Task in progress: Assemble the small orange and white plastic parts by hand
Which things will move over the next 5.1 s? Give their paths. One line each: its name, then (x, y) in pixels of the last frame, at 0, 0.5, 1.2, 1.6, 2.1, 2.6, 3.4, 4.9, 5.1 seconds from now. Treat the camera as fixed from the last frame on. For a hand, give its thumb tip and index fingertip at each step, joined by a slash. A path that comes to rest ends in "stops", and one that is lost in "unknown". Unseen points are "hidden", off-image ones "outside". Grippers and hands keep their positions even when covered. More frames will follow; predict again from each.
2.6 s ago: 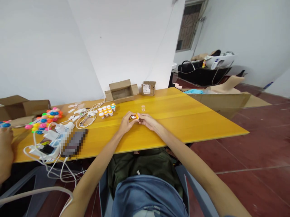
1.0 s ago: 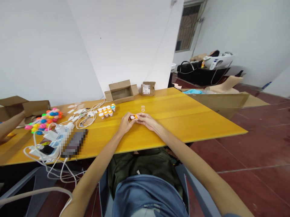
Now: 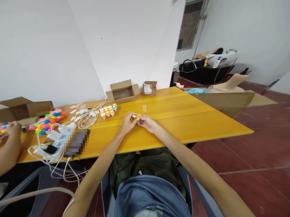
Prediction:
small clear plastic cap: (145, 108) (145, 108) (145, 108) (145, 108) (145, 108) (145, 108) (145, 108) (137, 112) (136, 114)
right hand: (136, 115)/(138, 116) (134, 117)/(135, 115) (135, 117)/(137, 115) (136, 117)/(137, 115) (135, 119)/(138, 116) (137, 117)/(139, 116) (135, 119)/(139, 115) (134, 114)/(131, 113) (134, 115)/(131, 114)

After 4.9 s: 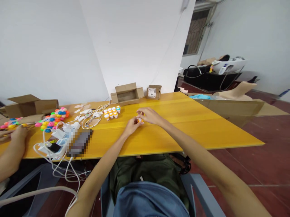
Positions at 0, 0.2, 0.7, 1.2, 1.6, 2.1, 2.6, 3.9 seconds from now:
small clear plastic cap: (140, 115) (140, 117) (141, 119) stops
right hand: (137, 116)/(135, 115) (137, 118)/(135, 117) (140, 120)/(137, 121) (142, 120)/(137, 121) (143, 121)/(137, 123) (139, 120)/(142, 122) (141, 121)/(141, 122) (140, 121)/(140, 119)

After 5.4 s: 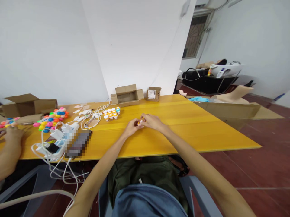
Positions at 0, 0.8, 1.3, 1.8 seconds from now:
right hand: (139, 124)/(140, 120) (137, 121)/(142, 123) (138, 120)/(141, 121) (137, 118)/(138, 116)

